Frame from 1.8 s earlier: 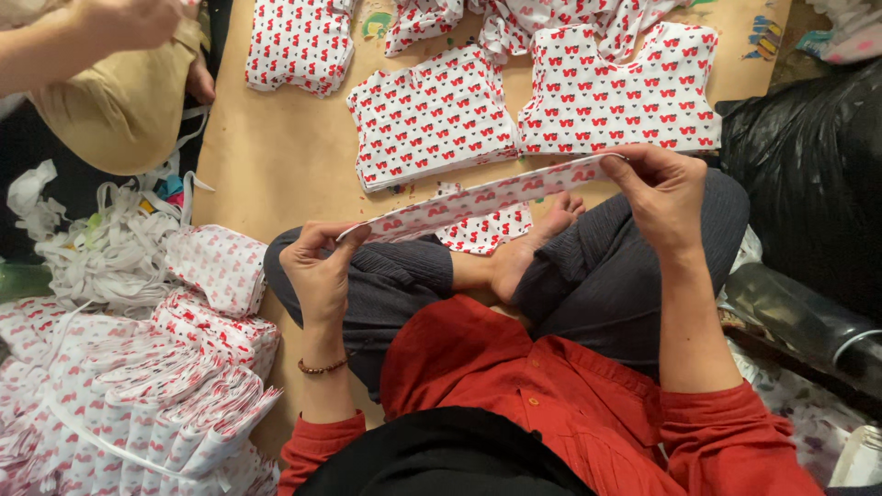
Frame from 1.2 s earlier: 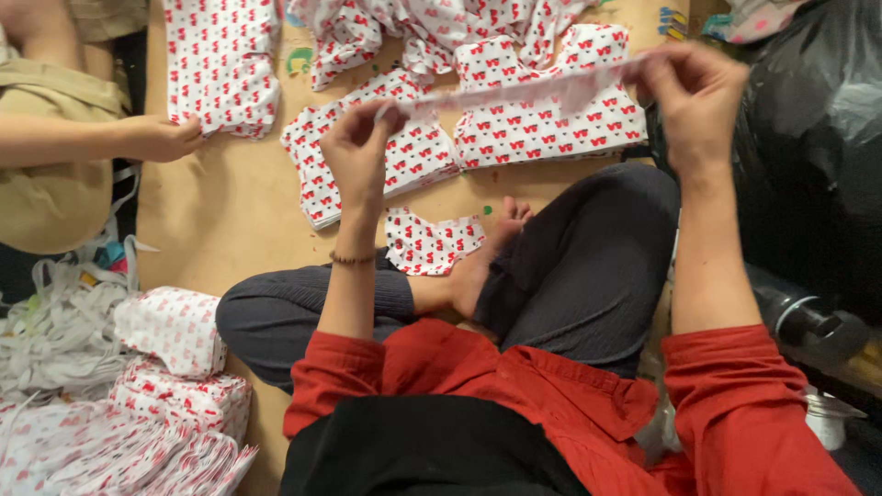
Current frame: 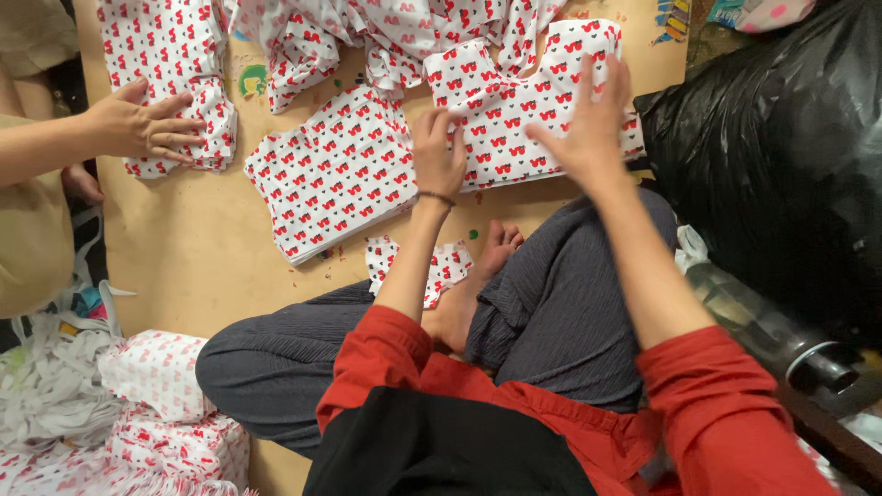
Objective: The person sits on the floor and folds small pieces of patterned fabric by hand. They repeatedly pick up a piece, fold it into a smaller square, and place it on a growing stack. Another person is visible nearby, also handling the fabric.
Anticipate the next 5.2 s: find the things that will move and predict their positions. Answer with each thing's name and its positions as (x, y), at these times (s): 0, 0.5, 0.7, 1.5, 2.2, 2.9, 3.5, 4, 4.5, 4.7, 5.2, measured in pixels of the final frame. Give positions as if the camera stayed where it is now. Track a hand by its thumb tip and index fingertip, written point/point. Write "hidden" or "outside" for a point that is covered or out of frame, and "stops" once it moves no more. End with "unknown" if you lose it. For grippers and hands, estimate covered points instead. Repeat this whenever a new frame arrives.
white fabric piece with red print: hidden hidden hidden hidden outside (499, 88) (387, 328) (430, 347) (397, 334) (358, 293) (300, 162)
left hand: (459, 125)/(463, 118) (475, 114)/(476, 111) (501, 121)/(491, 98) (503, 125)/(507, 96) (514, 122)/(503, 73) (418, 161)/(474, 123) (370, 352)/(370, 352) (406, 361)/(395, 345) (294, 342)/(298, 334) (263, 294)/(261, 273) (257, 229)/(257, 215)
right hand: (525, 125)/(587, 51) (477, 144)/(555, 71) (470, 146)/(555, 72) (508, 140)/(552, 71) (525, 32)/(563, 14) (521, 122)/(515, 108) (433, 336)/(443, 336) (478, 286)/(473, 276) (524, 263)/(522, 239) (451, 206)/(451, 187) (397, 159)/(389, 149)

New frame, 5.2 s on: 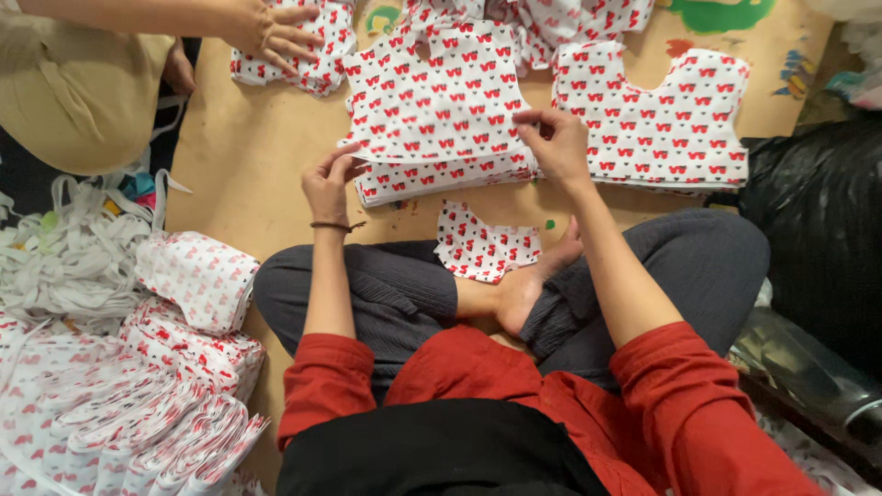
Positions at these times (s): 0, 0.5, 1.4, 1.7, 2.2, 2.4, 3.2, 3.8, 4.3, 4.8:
white fabric piece with red print: (485, 245) (485, 245) (485, 245) (485, 245) (492, 253) (486, 255) (499, 280) (703, 89) (636, 132) (641, 133)
white fabric piece with red print: (434, 99) (437, 129) stops
left hand: (352, 157)/(356, 144) (369, 193)/(370, 182) (429, 141)/(418, 113) (432, 194)/(419, 166) (467, 221)/(461, 213) (460, 228)/(458, 219) (395, 304)/(391, 308) (567, 77)/(568, 72) (542, 153)/(548, 151) (581, 147)/(577, 110)
right hand: (516, 127)/(514, 114) (517, 156)/(513, 151) (466, 145)/(495, 101) (492, 212)/(506, 166) (520, 245)/(516, 228) (522, 236)/(520, 220) (544, 251)/(576, 218) (824, 80)/(835, 66) (711, 175)/(707, 165) (686, 166)/(730, 137)

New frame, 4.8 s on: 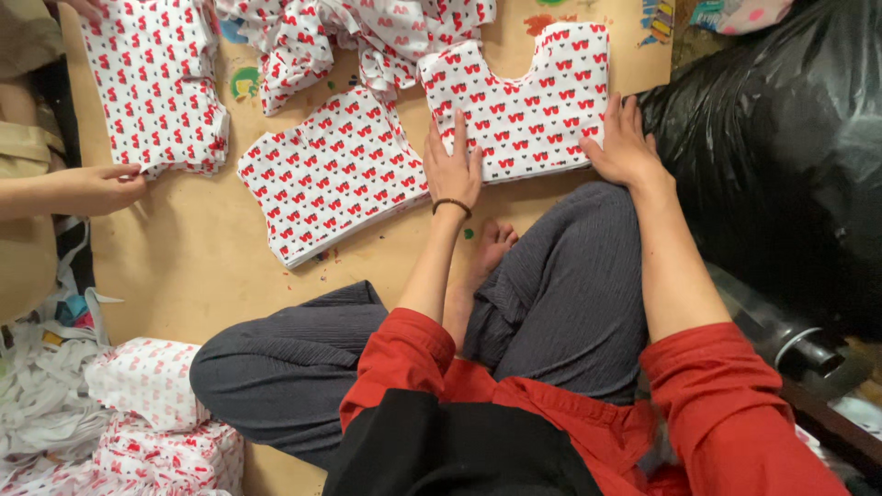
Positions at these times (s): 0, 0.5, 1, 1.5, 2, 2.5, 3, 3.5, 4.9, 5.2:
white fabric piece with red print: hidden (477, 8) outside (478, 299) (413, 447) (282, 447) (304, 400) (337, 383) (327, 169) (331, 170)
left hand: (478, 145)/(459, 112) (488, 155)/(467, 120) (488, 150)/(447, 109) (431, 282)/(455, 269) outside/(403, 475) (180, 451)/(164, 435) (302, 432)/(295, 410) (285, 427)/(290, 391) (294, 238)/(302, 233) (290, 241)/(287, 233)
right hand: (581, 137)/(618, 94) (478, 30)/(489, 3) outside (470, 267)/(466, 215) (412, 438)/(431, 367) (375, 435)/(385, 428) (361, 475)/(357, 462) (377, 359)/(393, 298) (412, 173)/(405, 166) (411, 161)/(406, 144)

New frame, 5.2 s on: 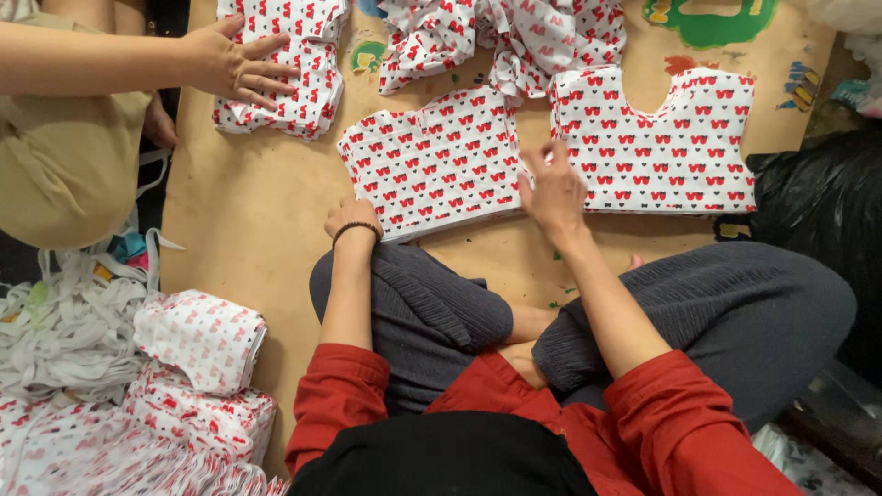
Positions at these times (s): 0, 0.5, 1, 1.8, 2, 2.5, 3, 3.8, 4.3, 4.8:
white fabric piece with red print: hidden (557, 25) outside (557, 390) (533, 456) (451, 427) (497, 366) (432, 165) stops
white fabric piece with red print: hidden hidden (589, 4) (546, 380) (532, 276) stops
left hand: (369, 223)/(363, 214) (380, 212)/(371, 207) (377, 188)/(367, 179) (542, 385)/(543, 381) (556, 439)/(557, 433) (365, 417)/(379, 426) (363, 325)/(364, 323) (360, 216)/(372, 211) (386, 208)/(391, 197) (443, 180)/(407, 135)
right hand: (525, 171)/(525, 153) (576, 54)/(580, 32) outside (572, 388)/(574, 338) (547, 431)/(532, 401) (542, 388)/(539, 391) (604, 291)/(607, 282) (514, 191)/(505, 187) (513, 188)/(505, 179) (459, 159)/(487, 114)

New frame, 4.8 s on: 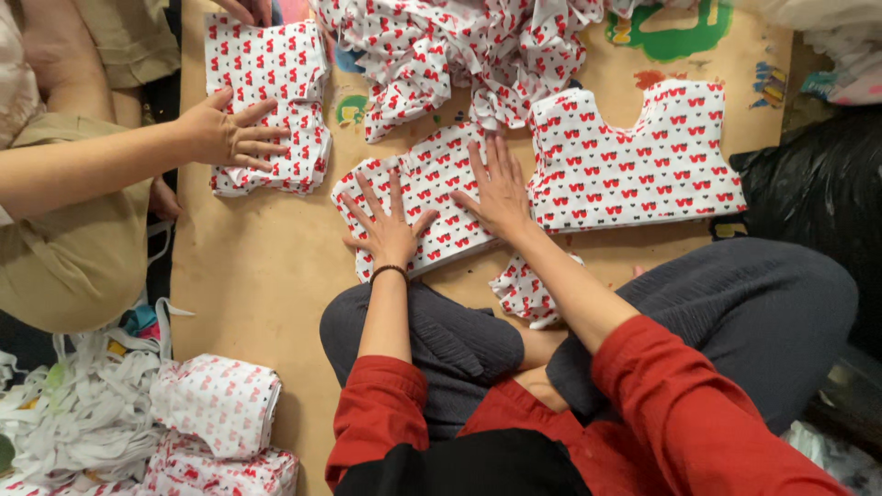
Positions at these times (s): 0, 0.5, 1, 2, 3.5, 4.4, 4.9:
white fabric piece with red print: hidden (528, 60) (516, 256) (423, 393) (471, 408) (413, 188) (425, 200)
left hand: (434, 211)/(394, 172) (432, 208)/(390, 171) (473, 281)/(468, 257) (453, 412)/(450, 413) (380, 428)/(369, 429) (339, 248)/(333, 239) (367, 278)/(364, 264)
right hand: (447, 189)/(468, 143) (534, 60)/(537, 50) (546, 263)/(529, 221) (466, 350)/(462, 319) (579, 345)/(580, 341) (508, 194)/(506, 188) (516, 212)/(509, 211)

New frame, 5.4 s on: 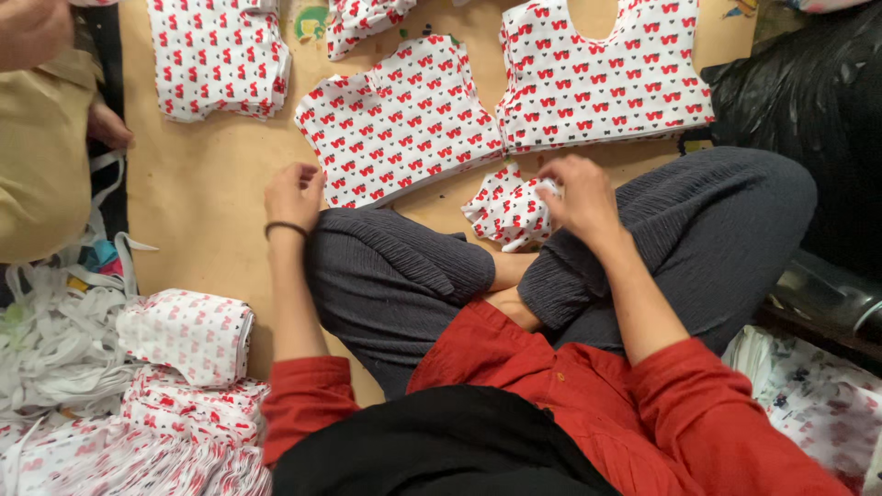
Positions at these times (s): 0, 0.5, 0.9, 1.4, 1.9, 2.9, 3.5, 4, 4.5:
white fabric piece with red print: (510, 207) (504, 207) (532, 237) (418, 305) (415, 302) (396, 118) stops
left hand: (327, 177)/(320, 171) (517, 243)/(522, 229) (522, 259)/(520, 226) (321, 374)/(360, 331) (357, 344)/(340, 334) (348, 200)/(345, 187) (404, 120)/(376, 98) (391, 106)/(362, 73) (390, 102)/(359, 70)
right hand: (534, 189)/(538, 175) (536, 206)/(531, 199) (545, 220)/(544, 210) (471, 308)/(461, 281) (481, 287)/(471, 271) (477, 136)/(470, 127) (410, 106)/(411, 76) (401, 114)/(404, 64) outside

